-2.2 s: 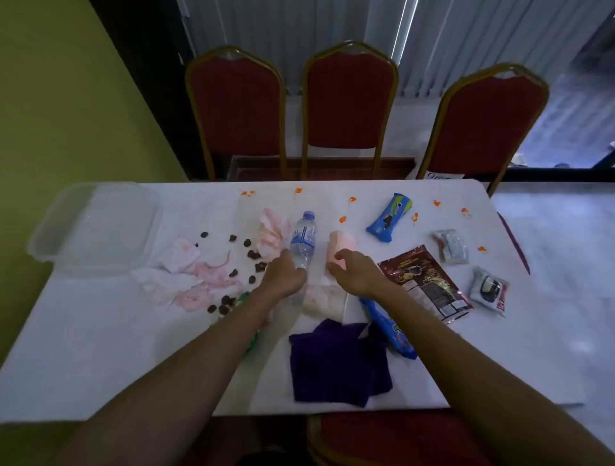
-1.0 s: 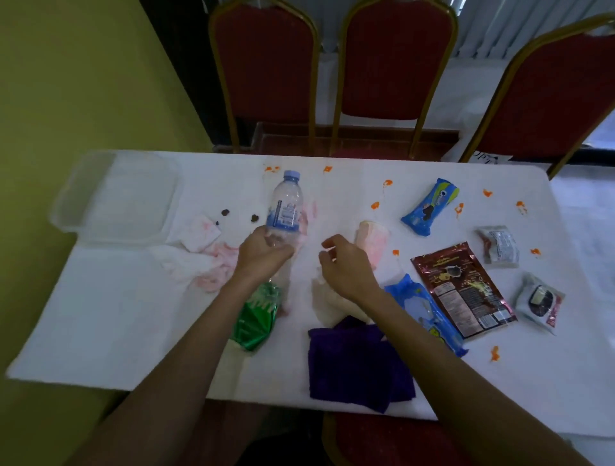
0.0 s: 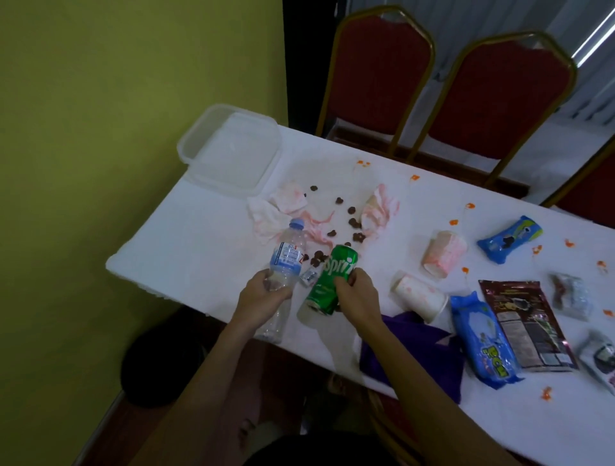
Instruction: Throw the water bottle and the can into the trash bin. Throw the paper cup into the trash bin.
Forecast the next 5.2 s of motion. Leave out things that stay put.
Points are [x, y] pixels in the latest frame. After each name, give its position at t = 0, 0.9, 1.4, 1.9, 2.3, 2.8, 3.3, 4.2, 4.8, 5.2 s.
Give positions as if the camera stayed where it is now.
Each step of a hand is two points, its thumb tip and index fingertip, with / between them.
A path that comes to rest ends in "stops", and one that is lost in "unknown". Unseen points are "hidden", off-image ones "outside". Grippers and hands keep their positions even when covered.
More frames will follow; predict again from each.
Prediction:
clear water bottle with blue cap: [283, 271] [152, 346] [126, 383] [161, 362] [163, 353] [164, 346] stops
green Sprite can: [332, 279] [150, 367] [109, 390] [160, 365] hidden hidden hidden [182, 355] stops
left hand: [289, 291]/[274, 272] [110, 397]/[114, 384] [92, 427]/[82, 409] [149, 378]/[133, 378] [148, 383]/[127, 382] [86, 382]/[72, 370] [151, 324]/[146, 302] [328, 279]/[328, 264] [386, 271]/[392, 256] [421, 308]/[430, 281]
right hand: [337, 281]/[341, 285] [127, 376]/[142, 359] [92, 394]/[102, 385] [152, 364]/[155, 361] [151, 359]/[153, 358] [99, 356]/[96, 350] [195, 301]/[189, 292] [357, 274]/[351, 268] [413, 270]/[408, 262] [460, 285]/[455, 275]

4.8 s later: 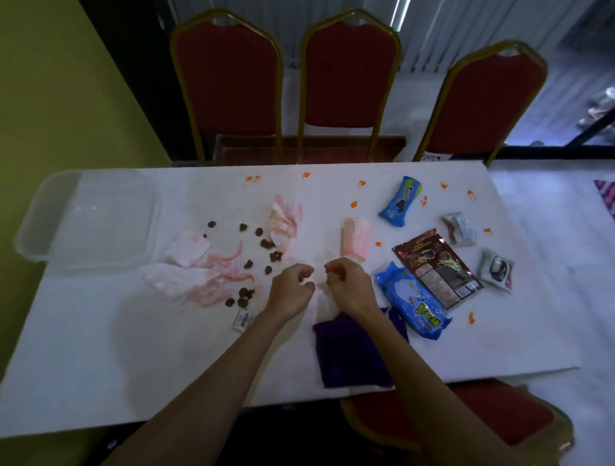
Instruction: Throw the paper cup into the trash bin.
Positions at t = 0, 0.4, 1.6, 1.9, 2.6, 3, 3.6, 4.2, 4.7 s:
white paper cup: [355, 291] [358, 292] [205, 320] [117, 415] outside outside outside outside hidden
pink-stained paper cup: [356, 238] [356, 238] [259, 277] [156, 363] outside outside outside outside hidden
left hand: [311, 284]/[311, 266] [354, 303]/[353, 272] [217, 326]/[211, 320] [127, 413]/[129, 404] outside outside outside outside outside
right hand: [333, 273]/[327, 266] [376, 268]/[370, 260] [249, 294]/[272, 270] [140, 389]/[169, 347] outside outside outside outside [40, 462]/outside

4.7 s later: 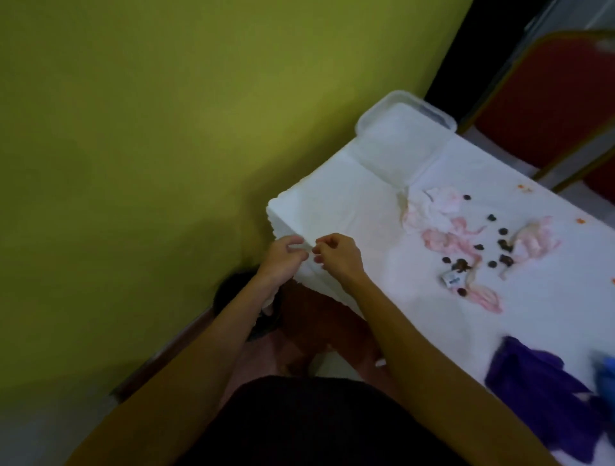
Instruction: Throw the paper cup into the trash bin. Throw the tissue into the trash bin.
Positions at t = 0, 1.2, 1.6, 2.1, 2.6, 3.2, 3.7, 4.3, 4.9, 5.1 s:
bunch of crumpled pink-stained tissues: [437, 219] [431, 224] [431, 232] [427, 233] [468, 256] [444, 282] [447, 294] [440, 291] [457, 237] [456, 240]
left hand: [306, 252]/[305, 240] [441, 218]/[442, 200] [442, 230]/[453, 206] [430, 213]/[436, 211] [490, 243]/[480, 239] [471, 278]/[460, 276] [465, 285]/[454, 274] [462, 283]/[447, 280] [489, 221]/[478, 206] [486, 224]/[479, 214]
right hand: [320, 244]/[315, 244] [458, 231]/[464, 224] [432, 230]/[459, 223] [458, 239]/[453, 232] [505, 254]/[503, 247] [498, 297]/[493, 296] [509, 303]/[511, 300] [495, 299]/[501, 302] [555, 264]/[560, 261] [550, 255]/[561, 250]

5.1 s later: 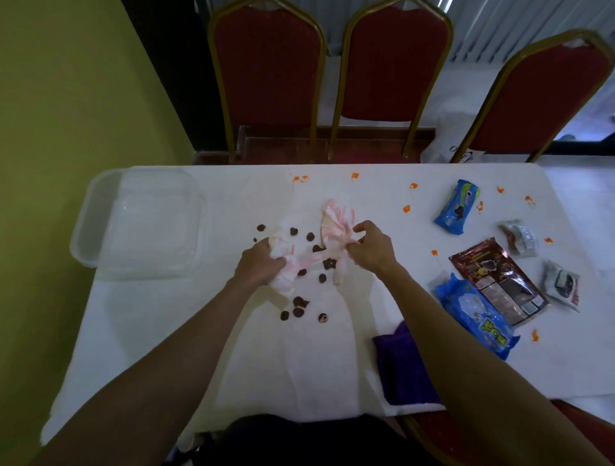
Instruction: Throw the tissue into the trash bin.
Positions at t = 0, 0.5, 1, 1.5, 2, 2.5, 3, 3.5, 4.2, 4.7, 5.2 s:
bunch of crumpled pink-stained tissues: [285, 264] [291, 275] [294, 254] [271, 283] [220, 328] [134, 440] outside outside [193, 451] stops
crumpled pink-stained tissue: [336, 227] [334, 229] [344, 235] [294, 279] [226, 336] outside outside outside outside hidden hidden
left hand: [286, 258]/[276, 246] [289, 263]/[277, 261] [293, 240]/[285, 239] [274, 276]/[270, 280] [203, 347]/[209, 349] outside outside outside outside outside outside
right hand: [350, 245]/[355, 230] [338, 248]/[340, 248] [345, 236]/[354, 246] [286, 282]/[296, 294] [217, 349]/[235, 354] outside outside outside outside outside outside

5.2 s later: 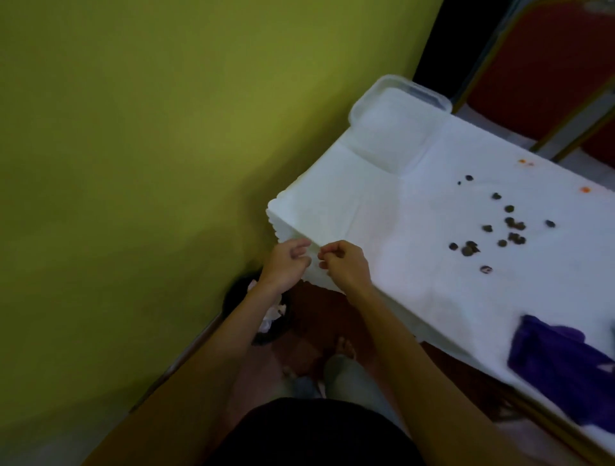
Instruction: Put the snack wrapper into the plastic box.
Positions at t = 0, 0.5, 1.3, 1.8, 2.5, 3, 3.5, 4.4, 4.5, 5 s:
clear plastic box: [398, 122] [398, 122] [398, 122] [398, 122] [398, 122] [397, 115] [427, 116] [612, 323] [610, 337] outside
left hand: [307, 260]/[310, 242] [391, 248]/[397, 242] [502, 262]/[509, 260] [497, 233]/[501, 229] [410, 150]/[407, 161] [394, 132]/[384, 145] [405, 130]/[400, 137] [555, 302]/[549, 299] [551, 313]/[547, 309] [556, 326]/[547, 321]
right hand: [330, 256]/[321, 252] [416, 257]/[409, 252] [525, 278]/[521, 270] [521, 243]/[513, 233] [452, 169]/[445, 165] [419, 150]/[411, 158] [480, 150]/[468, 161] outside outside outside

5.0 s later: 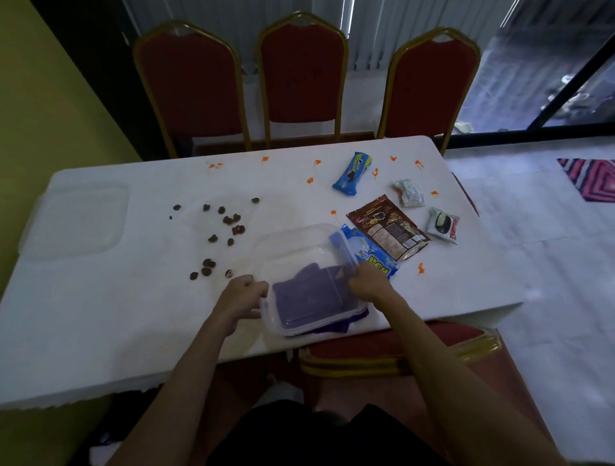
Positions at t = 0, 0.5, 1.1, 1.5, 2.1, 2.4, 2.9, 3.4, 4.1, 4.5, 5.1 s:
clear plastic box: [307, 280] [318, 285] [323, 282] stops
large blue snack pack: [367, 250] [367, 250] [369, 252] [365, 252] [329, 250] [326, 298] [331, 309] [336, 310] stops
small blue and green snack pack: [352, 173] [352, 173] [352, 173] [352, 173] [352, 173] [352, 173] [352, 173] [352, 173] [352, 173] [354, 168] [353, 186]
left hand: [266, 291]/[259, 292] [277, 289]/[274, 294] [285, 281]/[262, 270] [329, 299]/[323, 286] [302, 289]/[308, 278] [285, 289]/[289, 277] [306, 292]/[308, 283] [318, 274]/[320, 264] [334, 216]/[336, 208] [314, 223]/[319, 216] [314, 237]/[318, 232]
right hand: [351, 276]/[352, 280] [365, 286]/[364, 285] [361, 243]/[372, 240] [359, 267]/[374, 240] [338, 256]/[338, 231] [342, 309]/[325, 277] [343, 321]/[332, 291] [343, 278]/[337, 265] [364, 197]/[359, 185] [340, 186]/[339, 177] [353, 191]/[345, 183]

